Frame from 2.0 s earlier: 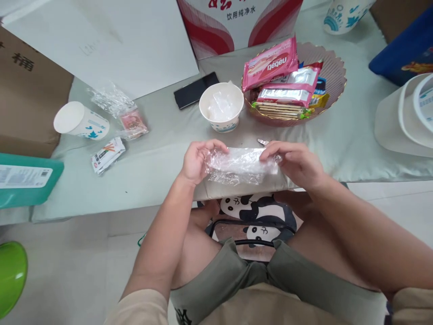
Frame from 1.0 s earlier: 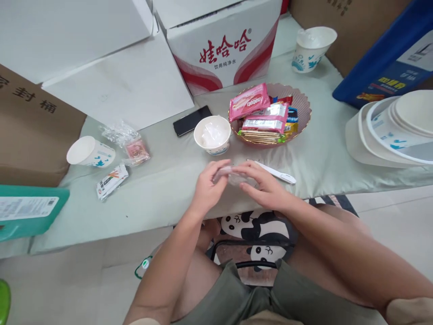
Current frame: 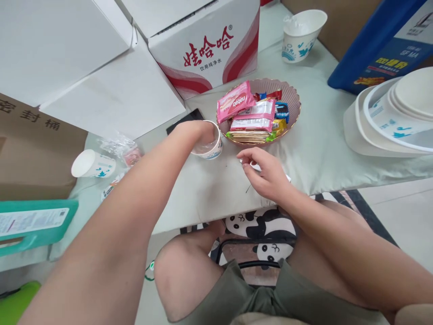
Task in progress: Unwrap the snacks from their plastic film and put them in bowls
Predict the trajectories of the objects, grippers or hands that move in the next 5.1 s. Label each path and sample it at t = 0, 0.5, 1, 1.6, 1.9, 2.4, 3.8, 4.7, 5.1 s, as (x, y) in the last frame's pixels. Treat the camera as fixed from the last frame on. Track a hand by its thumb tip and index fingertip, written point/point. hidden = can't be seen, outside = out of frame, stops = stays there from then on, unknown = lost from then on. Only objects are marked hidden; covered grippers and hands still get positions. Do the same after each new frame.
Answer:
clear plastic film: (208, 151) (202, 139) stops
clear plastic film: (119, 147) (127, 154) (124, 155) (216, 190) (225, 184) (208, 172) (219, 174) (234, 183) (232, 185)
pink snack packets: (132, 156) (132, 156) (167, 170) (218, 189) (226, 184) (210, 179) (217, 177) (235, 186) (229, 186)
white utility knife: (270, 172) (270, 172) (270, 172) (270, 172) (270, 172) (270, 172) (233, 187) (269, 166) (269, 166)
left hand: (217, 127)/(217, 125) (129, 154)/(128, 150) (138, 167)/(136, 166) (194, 190)/(197, 169) (217, 194)/(213, 172) (219, 195)/(208, 167) (214, 178)/(212, 174) (220, 191)/(218, 185) (207, 186)/(205, 174)
right hand: (246, 165)/(236, 162) (239, 176)/(231, 174) (222, 186)/(212, 184) (221, 203)/(223, 180) (229, 194)/(231, 181) (222, 206)/(209, 195) (233, 194)/(244, 207) (237, 192)/(232, 171) (258, 175)/(243, 161)

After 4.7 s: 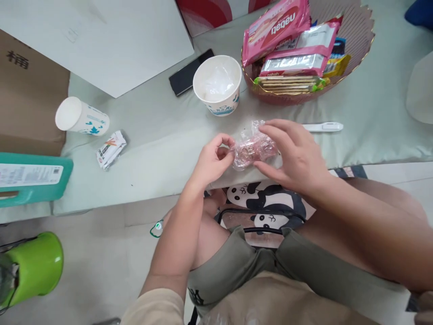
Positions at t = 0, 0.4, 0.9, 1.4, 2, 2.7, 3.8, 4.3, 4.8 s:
clear plastic film: (253, 146) (249, 149) (253, 144) (250, 143) (251, 168) (236, 171) (236, 169) (239, 165) (248, 159)
pink snack packets: (254, 149) (246, 150) (239, 148) (237, 146) (234, 152) (232, 156) outside outside (343, 23)
left hand: (235, 155)/(233, 147) (219, 150)/(218, 133) (213, 137)/(214, 138) (189, 137)/(192, 142) (213, 164)/(208, 142) (196, 124)/(202, 134) (204, 118)/(207, 133) (206, 118)/(209, 131) (207, 116)/(210, 127)
right hand: (259, 155)/(257, 128) (288, 136)/(271, 117) (285, 132)/(283, 109) (307, 122)/(298, 130) (280, 144)/(270, 118) (237, 163)/(227, 147) outside (328, 38)/outside (301, 115)/(313, 75)

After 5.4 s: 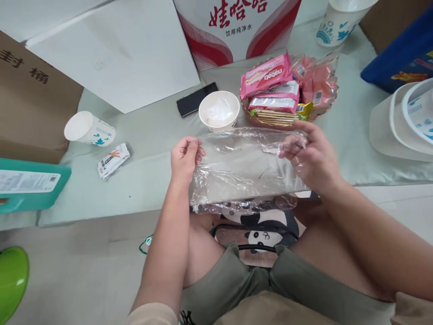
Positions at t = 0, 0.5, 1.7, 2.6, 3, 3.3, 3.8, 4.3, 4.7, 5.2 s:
clear plastic film: (244, 170) (247, 168) (251, 173) (249, 168) (248, 167) (247, 164) (240, 188) (241, 158) (240, 159) (251, 178)
left hand: (200, 135)/(198, 146) (192, 140)/(199, 139) (220, 154)/(213, 149) (205, 146)/(203, 145) (190, 135)/(199, 150) (210, 165)/(210, 146) (221, 174)/(229, 149) (234, 166)/(242, 156) (232, 166)/(232, 162) (227, 171)/(234, 171)
right hand: (287, 151)/(284, 136) (287, 143)/(284, 148) (287, 151)/(293, 149) (293, 144)/(295, 139) (302, 153)/(296, 151) (299, 148)/(292, 157) (254, 175)/(250, 167) (255, 158)/(259, 156) (260, 165)/(251, 154) (264, 163)/(267, 172)

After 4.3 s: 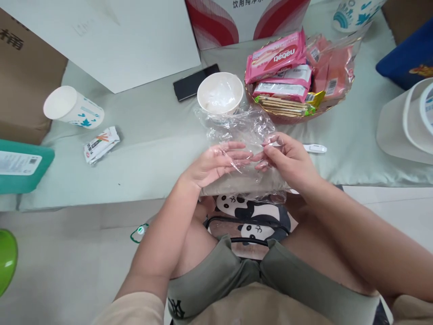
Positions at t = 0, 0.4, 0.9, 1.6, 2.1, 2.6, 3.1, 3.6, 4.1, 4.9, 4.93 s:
clear plastic film: (240, 149) (239, 150) (250, 171) (240, 162) (238, 160) (244, 163) (243, 159) (244, 167) (245, 164) (232, 123) (232, 122)
left hand: (234, 156)/(242, 147) (231, 157)/(231, 152) (225, 162)/(232, 162) (230, 161)/(223, 144) (227, 151)/(225, 129) (235, 157)/(231, 151) (222, 147)/(220, 155) (224, 152)/(225, 139) (247, 168)/(250, 161) (209, 140)/(208, 143) (209, 140)/(207, 143)
right hand: (256, 149)/(261, 147) (260, 158)/(252, 145) (265, 156)/(268, 165) (261, 150)/(270, 134) (251, 162)/(259, 137) (249, 172)/(247, 164) (270, 151)/(264, 163) (251, 176)/(254, 174) (250, 167)/(251, 150) (208, 101)/(219, 106) (203, 99)/(218, 106)

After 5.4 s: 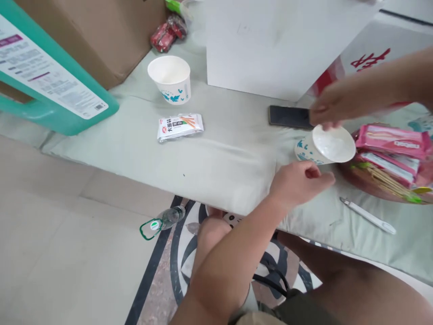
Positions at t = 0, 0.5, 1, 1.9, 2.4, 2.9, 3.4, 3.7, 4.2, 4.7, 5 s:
white utility knife: (369, 216) (369, 216) (369, 216) (369, 216) (369, 216) (369, 216) (369, 216) (367, 210) (364, 213) (354, 218) (374, 225)
white snack packets: (180, 126) (188, 139) (355, 267) outside outside outside outside (342, 230) (335, 191) (328, 184) (323, 190)
clear plastic film: (180, 126) (188, 139) (355, 267) outside outside outside outside (342, 230) (335, 191) (328, 184) (323, 190)
left hand: (331, 179)/(315, 184) (310, 191)/(306, 187) outside/(330, 299) outside outside outside outside/(349, 309) (354, 244)/(331, 211) (341, 204)/(324, 183) (332, 190)/(316, 169) (316, 185)/(299, 173)

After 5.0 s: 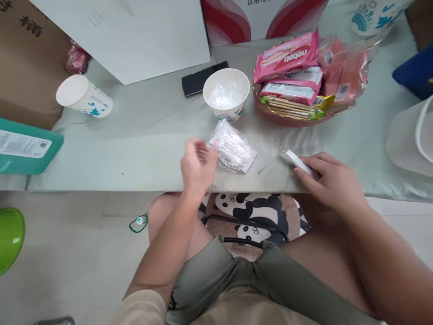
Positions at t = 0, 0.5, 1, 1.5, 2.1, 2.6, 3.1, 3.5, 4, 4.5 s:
white utility knife: (300, 163) (317, 141) stops
white snack packets: (232, 148) (248, 163) (246, 163) (259, 164) (253, 160) (253, 161) (247, 161) (247, 161) (248, 165) (232, 168)
clear plastic film: (232, 148) (248, 164) (246, 166) (272, 171) (252, 163) (259, 166) (255, 151) (239, 149) (246, 151) (240, 156)
left hand: (217, 146)/(205, 140) (237, 166)/(236, 161) (240, 176)/(240, 162) (247, 166)/(246, 167) (191, 151)/(190, 157) (219, 157)/(217, 156) (208, 122)/(206, 131) (210, 131)/(200, 120) (205, 126)/(199, 121) (203, 131)/(199, 121)
right hand: (296, 169)/(293, 168) (264, 168)/(260, 150) (263, 160)/(257, 161) (295, 160)/(296, 163) (299, 159)/(298, 161) (286, 195)/(286, 165) (295, 144)/(289, 144) (254, 170)/(243, 156) (245, 190)/(247, 194) (241, 165)/(237, 160)

